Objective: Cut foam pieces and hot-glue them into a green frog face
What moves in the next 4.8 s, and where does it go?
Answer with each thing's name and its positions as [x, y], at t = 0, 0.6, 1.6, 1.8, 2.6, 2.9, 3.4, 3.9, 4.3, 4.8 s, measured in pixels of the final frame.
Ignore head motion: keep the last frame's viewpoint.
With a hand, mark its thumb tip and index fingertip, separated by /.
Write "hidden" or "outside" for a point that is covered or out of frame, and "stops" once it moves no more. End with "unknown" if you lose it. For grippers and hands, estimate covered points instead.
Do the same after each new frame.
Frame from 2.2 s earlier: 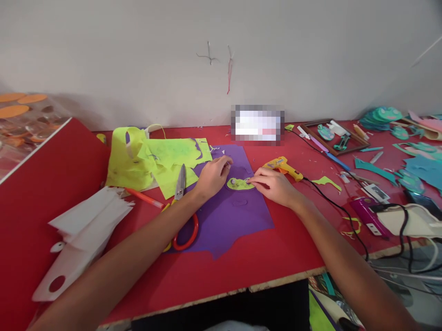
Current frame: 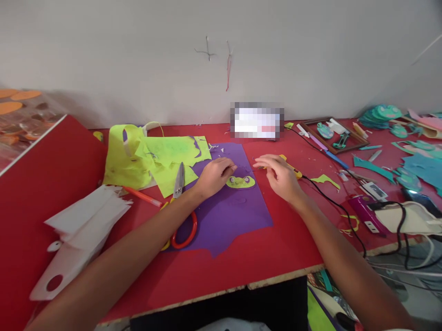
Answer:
yellow hot glue gun: [283, 159] [283, 159] [283, 159] [283, 159] [283, 159] [283, 159] [283, 159] [279, 162] [276, 158] [265, 159]
right hand: [270, 169]/[253, 162] [270, 174]/[250, 171] [264, 173]/[250, 176] [265, 174]/[249, 174] [276, 168]/[259, 167] [274, 168]/[259, 168] [246, 189]/[246, 191] [276, 169]/[289, 167] [274, 167]/[282, 164] [259, 172]/[270, 168]

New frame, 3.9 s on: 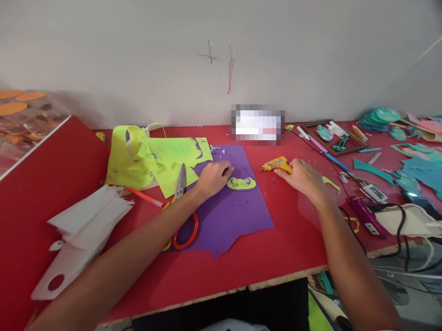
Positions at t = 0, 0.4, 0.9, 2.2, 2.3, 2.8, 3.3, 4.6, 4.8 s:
yellow hot glue gun: [280, 164] [277, 160] [267, 161] [260, 167] stops
right hand: [277, 170]/[289, 169] [275, 168]/[283, 166] [260, 173]/[271, 169] [263, 175]/[268, 176] [264, 175]/[269, 176] [267, 175]/[272, 175] [268, 174]/[273, 174] [265, 174]/[268, 175] [267, 174]/[270, 175]

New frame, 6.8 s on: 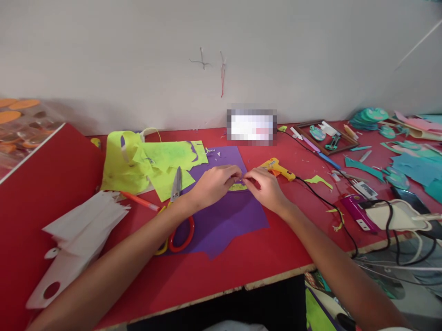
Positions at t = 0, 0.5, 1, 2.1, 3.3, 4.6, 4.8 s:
small purple foam mouth piece: [240, 180] [238, 187] stops
left hand: [234, 178]/[239, 181] [233, 185]/[234, 187] [232, 185]/[233, 187] [228, 195]/[232, 193] [229, 201]/[231, 194] [222, 167]/[218, 171] [219, 165]/[216, 170]
right hand: [245, 179]/[245, 184] [243, 185]/[245, 188] [242, 186]/[244, 189] [246, 189]/[246, 197] [246, 190]/[246, 196] [273, 160]/[276, 160] [273, 164]/[283, 167]

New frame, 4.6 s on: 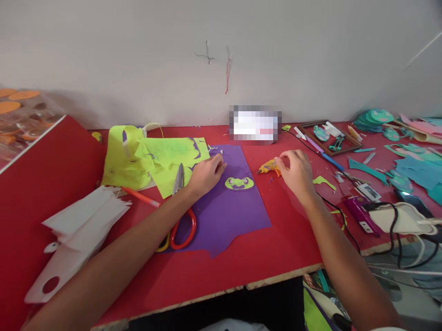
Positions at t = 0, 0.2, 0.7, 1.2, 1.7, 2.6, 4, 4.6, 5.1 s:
yellow hot glue gun: [273, 165] [274, 165] [277, 167] [271, 156] [260, 161] [262, 161] [271, 156] [272, 156] [273, 161]
left hand: [224, 165]/[221, 169] [222, 164]/[219, 168] [222, 164]/[219, 169] [228, 166]/[231, 162] [242, 188]/[238, 181] [240, 185]/[237, 184] [204, 146]/[200, 160] [224, 161]/[227, 164] [235, 174]/[236, 180]
right hand: [277, 159]/[279, 160] [277, 164]/[286, 167] [275, 172]/[283, 170] [268, 166]/[278, 161] [256, 171]/[266, 165] [258, 171]/[268, 165] [267, 165]/[278, 167] stops

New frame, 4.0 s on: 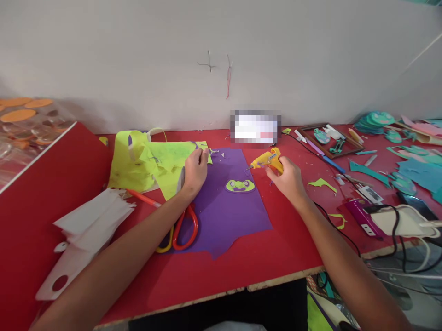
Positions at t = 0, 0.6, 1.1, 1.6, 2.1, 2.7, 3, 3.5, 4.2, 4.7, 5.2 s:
left hand: [206, 149]/[202, 163] [225, 164]/[228, 167] [236, 176]/[237, 182] [236, 174]/[234, 181] [232, 176]/[234, 180] [229, 180]/[230, 183] [231, 180]/[231, 183] [231, 178]/[229, 181] [233, 174]/[233, 170] [223, 164]/[224, 161] [230, 169]/[231, 167]
right hand: [267, 167]/[278, 169] [267, 168]/[277, 167] [269, 169]/[277, 168] [273, 164]/[271, 166] [249, 185]/[247, 182] [255, 177]/[251, 177] [256, 177]/[252, 178] [256, 176]/[252, 178] [248, 178]/[255, 191] stops

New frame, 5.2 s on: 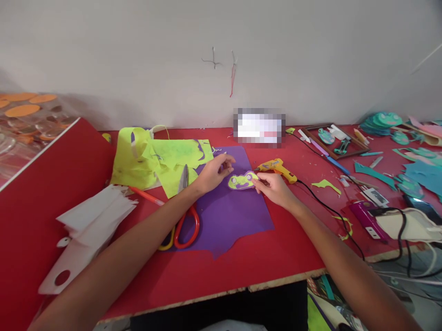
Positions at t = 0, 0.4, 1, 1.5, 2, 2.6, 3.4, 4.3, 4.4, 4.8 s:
left hand: [232, 168]/[233, 166] [237, 175]/[234, 177] [232, 173]/[233, 177] [234, 173]/[234, 177] [231, 175]/[234, 177] [235, 173]/[236, 176] [235, 174]/[235, 177] [234, 171]/[234, 175] stops

